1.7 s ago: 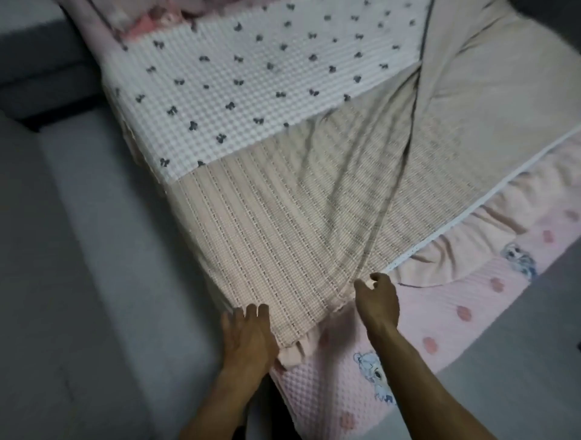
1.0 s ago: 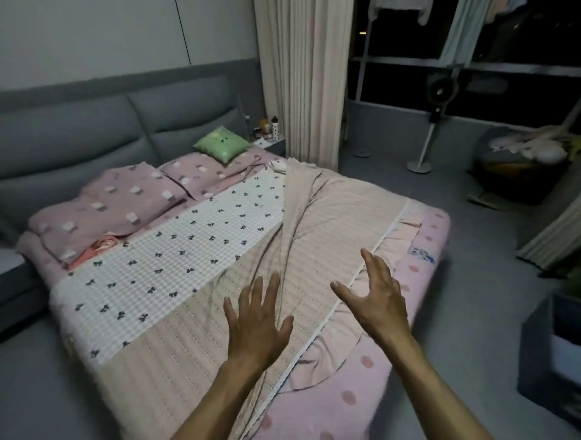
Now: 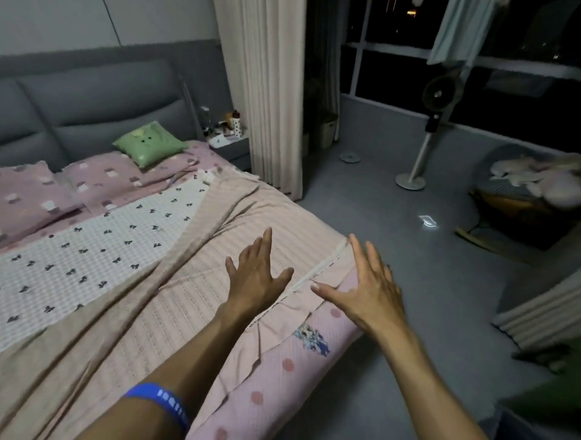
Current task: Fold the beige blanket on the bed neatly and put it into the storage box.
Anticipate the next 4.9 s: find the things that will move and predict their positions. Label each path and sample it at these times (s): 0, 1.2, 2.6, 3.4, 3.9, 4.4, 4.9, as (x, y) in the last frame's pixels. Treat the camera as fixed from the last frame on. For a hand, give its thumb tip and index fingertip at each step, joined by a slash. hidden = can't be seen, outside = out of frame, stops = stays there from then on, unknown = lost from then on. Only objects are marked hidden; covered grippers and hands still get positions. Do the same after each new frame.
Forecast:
beige striped blanket: (145, 313) (145, 313) (145, 313) (260, 185) (286, 185) (297, 203) (290, 215)
left hand: (291, 266)/(266, 226) (360, 143)/(343, 134) (229, 177)/(220, 184) (263, 183)/(253, 187) (331, 205)/(325, 210) (346, 229)/(341, 233) (340, 239)/(343, 244)
right hand: (313, 280)/(356, 229) (387, 135)/(382, 119) (222, 175)/(214, 174) (282, 184)/(280, 184) (348, 193)/(343, 195) (331, 203)/(326, 207) (295, 203)/(289, 205)

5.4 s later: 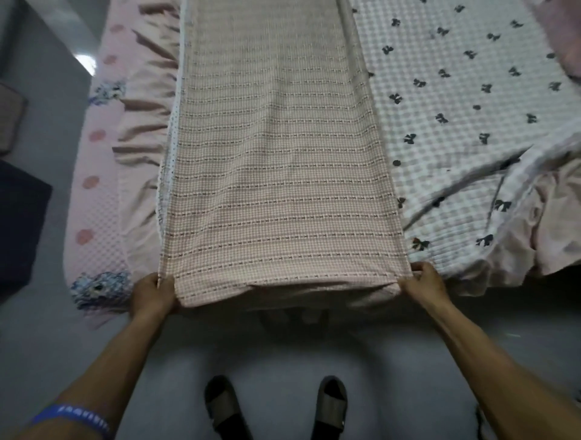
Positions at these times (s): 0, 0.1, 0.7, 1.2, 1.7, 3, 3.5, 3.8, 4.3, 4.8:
beige striped blanket: (277, 136) (278, 131) (281, 129) (286, 110) (274, 66) (274, 15) (274, 15) (274, 15) (274, 15) (274, 8)
left hand: (175, 274)/(176, 285) (175, 271)/(176, 282) (185, 280)/(176, 279) (185, 176)/(182, 187) (142, 148)/(146, 145) outside outside outside outside outside
right hand: (398, 277)/(406, 268) (390, 273)/(394, 270) (361, 278)/(369, 268) (222, 196)/(229, 179) (190, 210)/(209, 181) outside outside outside outside outside

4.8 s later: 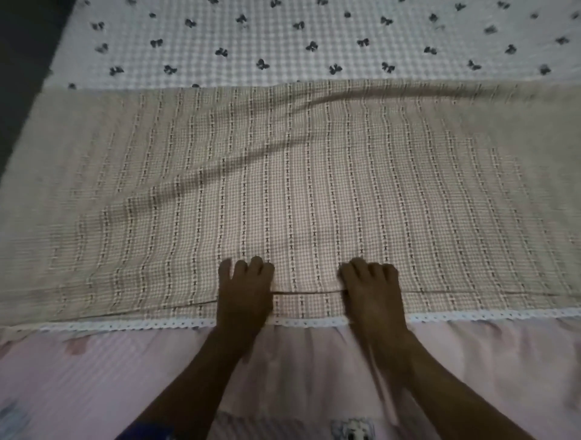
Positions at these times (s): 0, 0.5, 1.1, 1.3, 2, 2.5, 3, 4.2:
beige striped blanket: (304, 200) (312, 202) (411, 194) (422, 205) (463, 206) (518, 207) outside (556, 223)
left hand: (254, 297)/(260, 280) (256, 316)/(264, 311) (436, 292)/(443, 288) (461, 319)/(459, 321) outside/(560, 295) outside outside outside
right hand: (359, 289)/(353, 277) (396, 321)/(385, 307) (579, 300)/(574, 293) outside outside outside outside outside

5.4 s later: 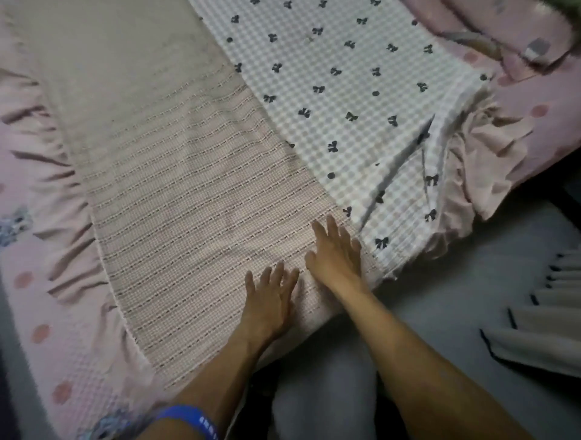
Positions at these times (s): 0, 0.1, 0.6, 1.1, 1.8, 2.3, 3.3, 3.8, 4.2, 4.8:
beige striped blanket: (172, 172) (172, 172) (218, 229) (235, 251) (241, 254) (225, 226) (216, 207) (193, 163) (204, 171) (214, 182)
left hand: (293, 293)/(292, 260) (297, 301)/(292, 267) (333, 359)/(314, 323) (362, 408)/(339, 406) (339, 426)/(313, 397) (261, 430)/(257, 425) (252, 410)/(243, 398) (176, 298)/(170, 292) (158, 257)/(154, 251) (158, 227)/(146, 216)
right hand: (314, 251)/(321, 219) (324, 252)/(332, 223) (367, 311)/(367, 290) (397, 370)/(389, 362) (420, 402)/(401, 388) (410, 327)/(410, 321) (389, 280)/(395, 290) (316, 170)/(319, 174) (295, 146)/(295, 152) (265, 157)/(268, 156)

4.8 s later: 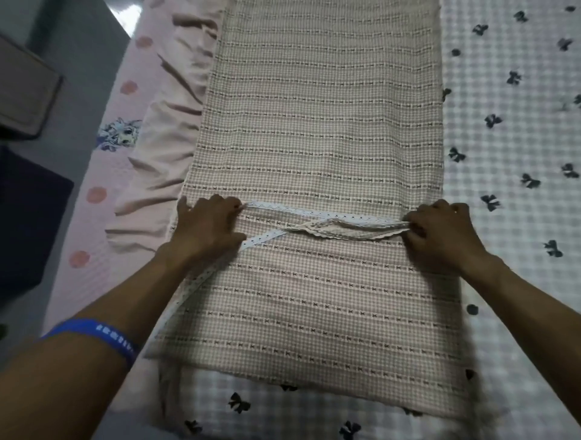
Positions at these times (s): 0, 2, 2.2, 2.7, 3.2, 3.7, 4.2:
beige striped blanket: (318, 191) hidden (353, 320) hidden hidden (344, 223) (328, 244)

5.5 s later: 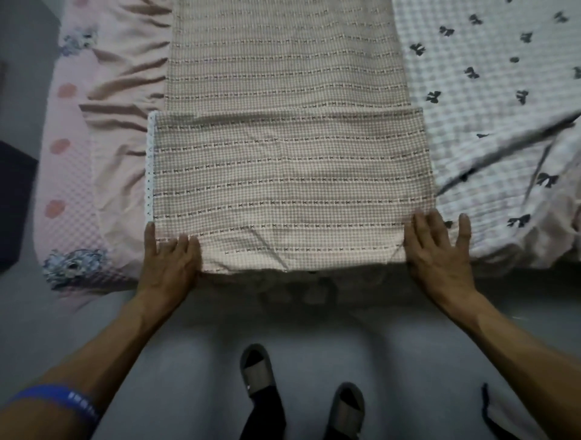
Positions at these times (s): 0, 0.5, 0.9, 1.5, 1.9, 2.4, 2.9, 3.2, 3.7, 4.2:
beige striped blanket: (289, 136) (290, 115) (289, 96) outside outside (300, 70) (307, 69) stops
left hand: (187, 264)/(184, 250) (171, 264)/(169, 263) (124, 305)/(139, 299) (114, 259)/(119, 242) (174, 92)/(163, 92) (201, 104)/(185, 86) (190, 84)/(183, 98) (174, 71)/(175, 92) (188, 84)/(182, 98) (182, 111)/(171, 125)
right hand: (420, 253)/(417, 227) (461, 246)/(452, 240) (499, 278)/(495, 273) outside (467, 49)/(468, 68) (410, 81)/(420, 79) (407, 71)/(416, 81) (412, 68)/(417, 79) (410, 70)/(415, 80) (409, 88)/(420, 101)

